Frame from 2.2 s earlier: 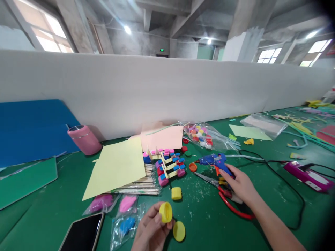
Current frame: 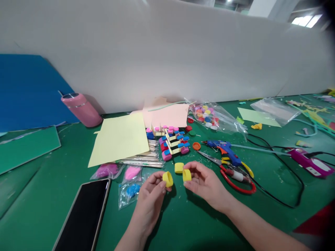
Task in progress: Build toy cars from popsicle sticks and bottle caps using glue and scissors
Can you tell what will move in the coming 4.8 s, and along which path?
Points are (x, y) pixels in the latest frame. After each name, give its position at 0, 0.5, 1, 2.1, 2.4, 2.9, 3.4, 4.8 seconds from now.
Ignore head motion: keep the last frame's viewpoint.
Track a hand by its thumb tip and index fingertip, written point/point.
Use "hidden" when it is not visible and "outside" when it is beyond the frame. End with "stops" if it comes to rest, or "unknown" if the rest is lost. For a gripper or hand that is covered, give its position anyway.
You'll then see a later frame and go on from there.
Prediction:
yellow bottle cap: (167, 179) (171, 180) (175, 183) (176, 184) (176, 184) (175, 183) (171, 179) (176, 183)
yellow bottle cap: (187, 176) (181, 182) (181, 184) (182, 183) (182, 183) (181, 182) (176, 178) (181, 183)
left hand: (167, 180)/(167, 175) (172, 182)/(170, 175) (176, 187)/(174, 178) (176, 187)/(175, 179) (176, 187)/(175, 180) (175, 185)/(173, 179) (171, 179)/(170, 174) (177, 187)/(178, 177)
right hand: (185, 185)/(184, 171) (179, 194)/(178, 175) (180, 197)/(177, 177) (179, 197)/(177, 178) (180, 196)/(177, 177) (180, 199)/(176, 173) (187, 180)/(184, 179) (181, 195)/(177, 176)

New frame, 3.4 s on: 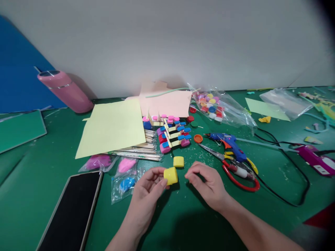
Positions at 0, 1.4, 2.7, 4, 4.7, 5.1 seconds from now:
yellow bottle cap: (168, 176) (173, 181) (176, 180) (172, 181) stops
yellow bottle cap: (174, 175) (180, 181) (182, 177) (178, 179) stops
left hand: (169, 177)/(168, 170) (175, 185)/(176, 174) (174, 189)/(177, 173) stops
right hand: (187, 178)/(183, 177) (179, 194)/(175, 173) (183, 186)/(176, 170) (182, 190)/(174, 172) stops

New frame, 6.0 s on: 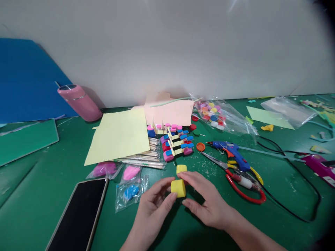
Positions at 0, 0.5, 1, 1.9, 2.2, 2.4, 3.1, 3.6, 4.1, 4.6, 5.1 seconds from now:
yellow bottle cap: (175, 189) (177, 191) (176, 190) (176, 189) (176, 190) (176, 190) (177, 189) (177, 191) (176, 194) (179, 207) (178, 209)
yellow bottle cap: (182, 188) (183, 190) (182, 189) (182, 190) (182, 190) (183, 190) (184, 189) (183, 191) (182, 195) (186, 205) (185, 208)
left hand: (176, 193)/(177, 179) (178, 198)/(177, 185) (178, 198)/(177, 185) (178, 196)/(179, 183) (178, 197)/(179, 184) (178, 198)/(179, 185) (177, 198)/(175, 177) (179, 197)/(180, 183) (177, 198)/(179, 185) (178, 199)/(186, 194) (183, 202)/(186, 209)
right hand: (186, 201)/(178, 177) (186, 201)/(177, 182) (186, 199)/(177, 181) (186, 199)/(178, 182) (186, 199)/(178, 184) (186, 200)/(178, 184) (186, 200)/(180, 181) (185, 203)/(180, 184) (184, 215)/(179, 183) (179, 222)/(175, 198) (175, 224)/(172, 203)

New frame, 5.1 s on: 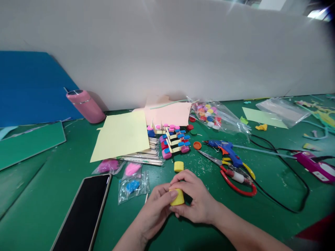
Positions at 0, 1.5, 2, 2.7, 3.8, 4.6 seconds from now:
left hand: (178, 191)/(181, 198) (181, 193)/(187, 195) (181, 197)/(184, 194) (181, 199)/(183, 193) (181, 196)/(179, 198) (177, 192)/(181, 187)
right hand: (171, 211)/(169, 193) (170, 209)/(167, 191) (175, 201)/(172, 192) (172, 207)/(168, 195) (171, 198)/(164, 191) (173, 201)/(169, 190)

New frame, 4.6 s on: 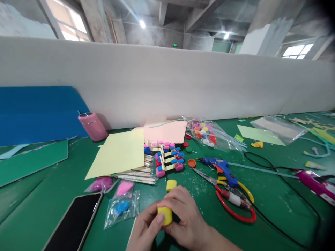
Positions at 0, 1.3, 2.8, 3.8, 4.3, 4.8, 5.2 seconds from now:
yellow bottle cap: (162, 215) (160, 213) (163, 220) (164, 221) (138, 195) (111, 194) (130, 189)
yellow bottle cap: (168, 216) (167, 214) (170, 218) (171, 218) (145, 197) (119, 192) (135, 189)
left hand: (164, 212)/(170, 207) (166, 209)/(169, 211) (166, 220)/(174, 210) (165, 215)/(168, 218) (141, 194)/(142, 194) (114, 192)/(114, 189) (134, 189)/(134, 190)
right hand: (159, 222)/(156, 209) (160, 225)/(157, 205) (162, 231)/(158, 212) (161, 237)/(159, 214) (187, 190)/(178, 185) outside/(129, 221) outside/(148, 202)

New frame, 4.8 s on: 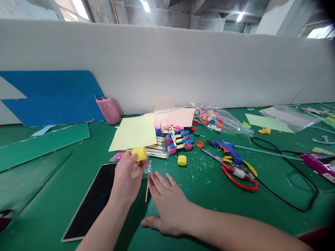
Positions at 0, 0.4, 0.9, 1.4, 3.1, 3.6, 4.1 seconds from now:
yellow bottle cap: (136, 154) (148, 157) (153, 160) (169, 170) (170, 168) (163, 165) (172, 174)
yellow bottle cap: (142, 153) (152, 157) (158, 160) (174, 168) (174, 166) (167, 162) (177, 173)
yellow double-cap wheel: (182, 160) (182, 160) (182, 160) (182, 160) hidden (177, 168) (190, 172)
left hand: (139, 153)/(138, 151) (151, 157)/(151, 158) (156, 160)/(157, 160) (173, 174)/(173, 170) (173, 173)/(171, 164) (165, 168)/(164, 162) (177, 180)/(173, 174)
right hand: (140, 224)/(148, 182) (152, 203)/(162, 170) (219, 223)/(221, 189) (248, 190)/(242, 175) unknown

